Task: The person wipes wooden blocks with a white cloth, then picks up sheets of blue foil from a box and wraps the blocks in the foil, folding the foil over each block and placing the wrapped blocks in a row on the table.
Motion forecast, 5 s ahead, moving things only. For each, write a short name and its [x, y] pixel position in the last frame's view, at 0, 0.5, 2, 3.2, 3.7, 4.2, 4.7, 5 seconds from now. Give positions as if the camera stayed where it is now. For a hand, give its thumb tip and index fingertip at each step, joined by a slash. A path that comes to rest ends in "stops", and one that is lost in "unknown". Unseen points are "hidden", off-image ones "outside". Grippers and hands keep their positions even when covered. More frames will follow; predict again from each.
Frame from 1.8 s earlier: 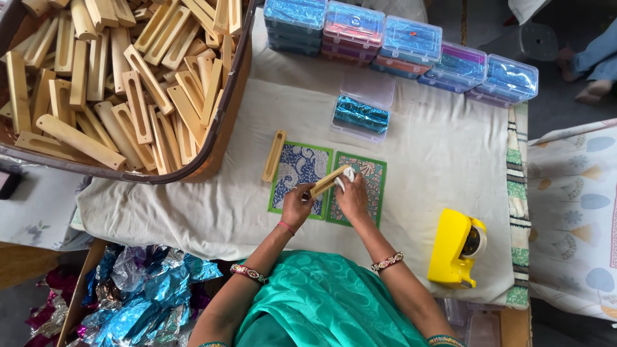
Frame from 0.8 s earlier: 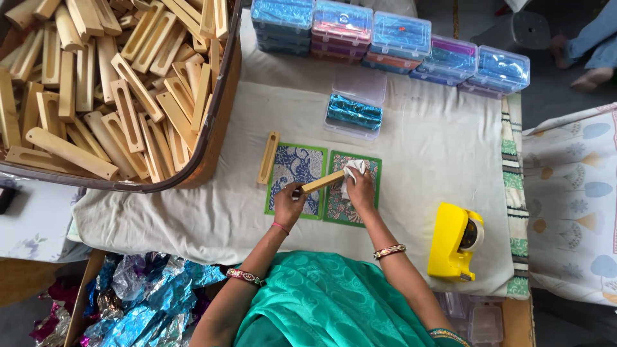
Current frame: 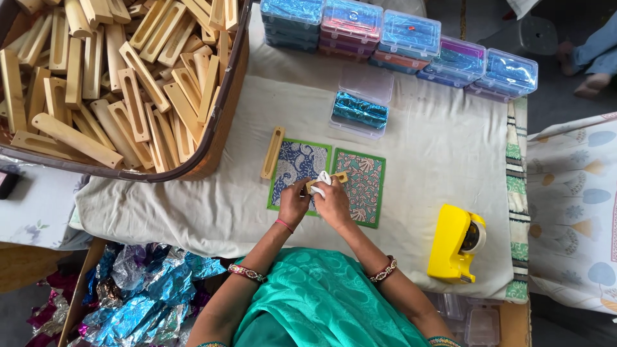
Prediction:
white wiping cloth: [322, 183] [338, 170] [354, 171] [353, 174] [322, 192] [336, 190] [342, 193] [335, 167]
left hand: [309, 193]/[309, 178] [309, 197]/[303, 185] [317, 196]/[318, 192] [319, 195]/[323, 202] [315, 192]/[321, 195] [314, 183]/[324, 195] [307, 189]/[315, 200] [302, 188]/[308, 199]
right hand: [318, 193]/[316, 185] [335, 187]/[330, 171] [351, 169]/[353, 156] [346, 171]/[351, 163] [320, 208]/[317, 193] [329, 204]/[328, 189] [337, 209]/[332, 196] [332, 181]/[328, 166]

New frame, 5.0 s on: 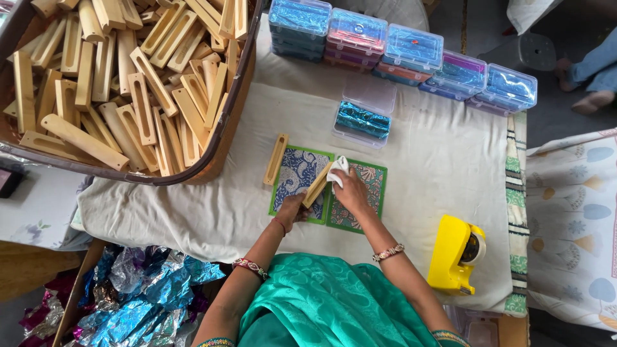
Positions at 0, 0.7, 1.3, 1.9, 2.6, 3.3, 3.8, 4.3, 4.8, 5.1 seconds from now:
slotted wooden block: [318, 185] [319, 182] [316, 187] [335, 187] [311, 177] [304, 171] [308, 170] [306, 174] [314, 170] [310, 173]
white wiping cloth: [338, 171] [317, 197] [331, 160] [358, 173] [344, 196] [316, 154] [318, 183] [320, 149] [309, 180] [318, 177]
left hand: [305, 191]/[309, 202] [304, 190]/[309, 199] [311, 197]/[315, 201] [320, 198]/[327, 203] [310, 197]/[304, 197] [306, 199]/[294, 189] [305, 198]/[293, 188] [303, 200]/[292, 189] [301, 197]/[294, 190] [298, 195]/[301, 200]
right hand: [334, 184]/[331, 170] [314, 210]/[310, 197] [328, 173]/[325, 160] [361, 163]/[357, 163] [336, 200]/[336, 189] [320, 170]/[310, 158] [315, 189]/[311, 178] [322, 164]/[313, 153] [313, 201]/[303, 187] [321, 197]/[310, 185]

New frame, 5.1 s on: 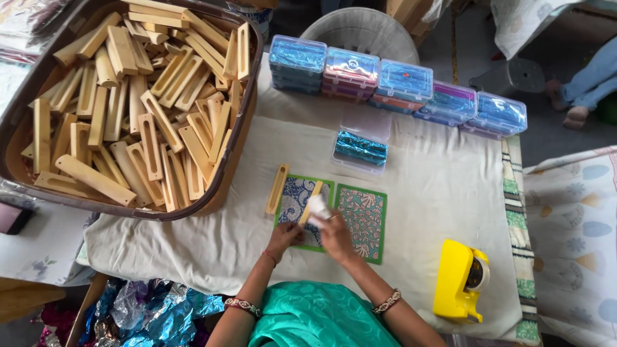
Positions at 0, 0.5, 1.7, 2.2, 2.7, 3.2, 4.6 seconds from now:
slotted wooden block: [310, 203] [316, 209] [344, 206] [344, 206] [344, 206] [331, 208] [309, 200]
slotted wooden block: [277, 189] [277, 189] [277, 189] [283, 184] [320, 207] [343, 203] [309, 197]
white wiping cloth: [318, 207] [341, 184] [391, 251] [396, 250] [419, 234] stops
left hand: [300, 225]/[303, 230] [303, 231]/[308, 235] [311, 208]/[312, 190] [285, 199]/[278, 196] [318, 221]/[324, 220] [297, 228]/[304, 225] [295, 230]/[302, 229]
right hand: [322, 227]/[311, 215] [333, 188]/[332, 176] [386, 244]/[393, 239] [390, 242]/[398, 235] [367, 219]/[376, 208] [348, 215]/[349, 197] [325, 206]/[319, 190]

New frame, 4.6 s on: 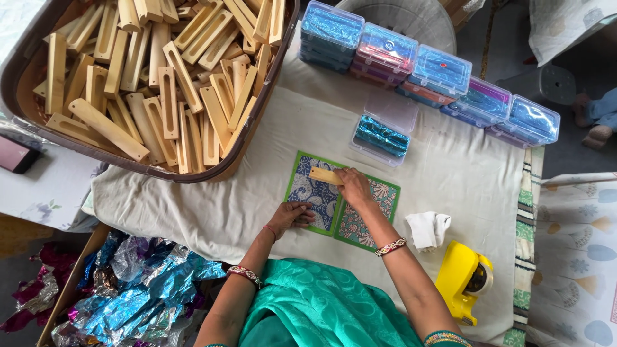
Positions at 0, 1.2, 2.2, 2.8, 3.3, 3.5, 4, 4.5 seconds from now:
slotted wooden block: [328, 178] [330, 180] [349, 172] [315, 191] [315, 191] [315, 191] [315, 191] hidden
slotted wooden block: [328, 175] [330, 177] [349, 172] [319, 192] [319, 192] [319, 192] [319, 192] hidden
blue and silver foil sheet: [130, 310] [130, 310] [130, 310] [130, 310] [130, 310] [130, 310] [130, 310] [137, 298]
crumpled blue foil sheet: [180, 275] [180, 275] [180, 275] [179, 270] [124, 293] [96, 283] [63, 298] [163, 263]
left hand: [305, 206]/[311, 206] [306, 205]/[313, 205] [158, 303]/[160, 299] [184, 274]/[180, 276] [118, 313]/[115, 313] [135, 303]/[132, 303] [204, 261]/[198, 251] [129, 322]/[123, 333]
right hand: [339, 187]/[335, 170] [341, 189]/[340, 169] [360, 185]/[366, 159] [270, 211]/[264, 189] [221, 227]/[210, 215] [203, 241]/[191, 229] [147, 277]/[111, 265] [206, 252]/[210, 242]

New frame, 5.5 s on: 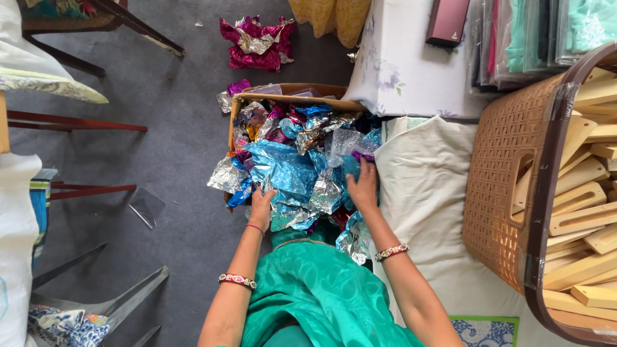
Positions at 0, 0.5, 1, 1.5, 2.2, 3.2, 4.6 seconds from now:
blue and silver foil sheet: [282, 172] [287, 167] [315, 152] [282, 170] [295, 166] [335, 186] [442, 280]
crumpled blue foil sheet: [345, 181] [346, 183] [346, 183] [347, 172] [347, 155] [347, 155] [386, 134]
left hand: [276, 190]/[275, 182] [294, 191]/[293, 185] [283, 179]/[281, 174] [266, 176]/[267, 175] [287, 171]/[283, 177] [292, 153]/[301, 159] [376, 167]/[374, 155]
right hand: [353, 173]/[364, 161] [311, 187]/[309, 170] [370, 147]/[369, 142] [359, 185]/[360, 182] [314, 199]/[318, 185] [413, 217]/[404, 208] outside

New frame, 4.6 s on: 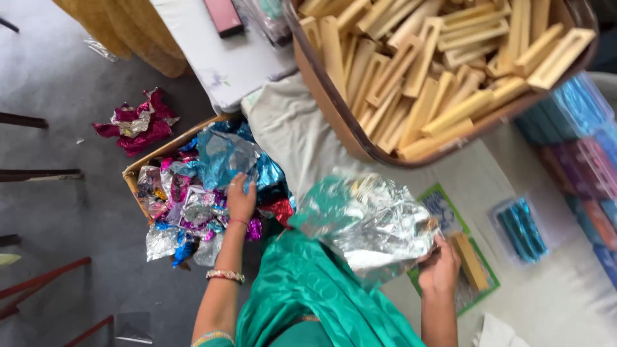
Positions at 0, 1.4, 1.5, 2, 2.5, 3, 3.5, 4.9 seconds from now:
blue and silver foil sheet: [364, 227] [376, 233] [377, 232] [371, 231] [371, 230] [366, 229] [367, 237] [389, 255]
crumpled blue foil sheet: [228, 157] [219, 197] stops
left hand: [254, 183]/[248, 175] [363, 208]/[358, 211] [361, 208]/[356, 209] [355, 208]/[349, 213] [353, 204]/[349, 212] [358, 208]/[352, 209] [357, 214]/[359, 220] [383, 228]/[380, 235]
right hand: [440, 237]/[438, 236] [422, 227]/[414, 225] [425, 224]/[413, 219] [392, 241]/[406, 240] [375, 233]/[390, 218] [360, 227]/[377, 210] [426, 234]/[417, 225] [426, 252]/[426, 250]

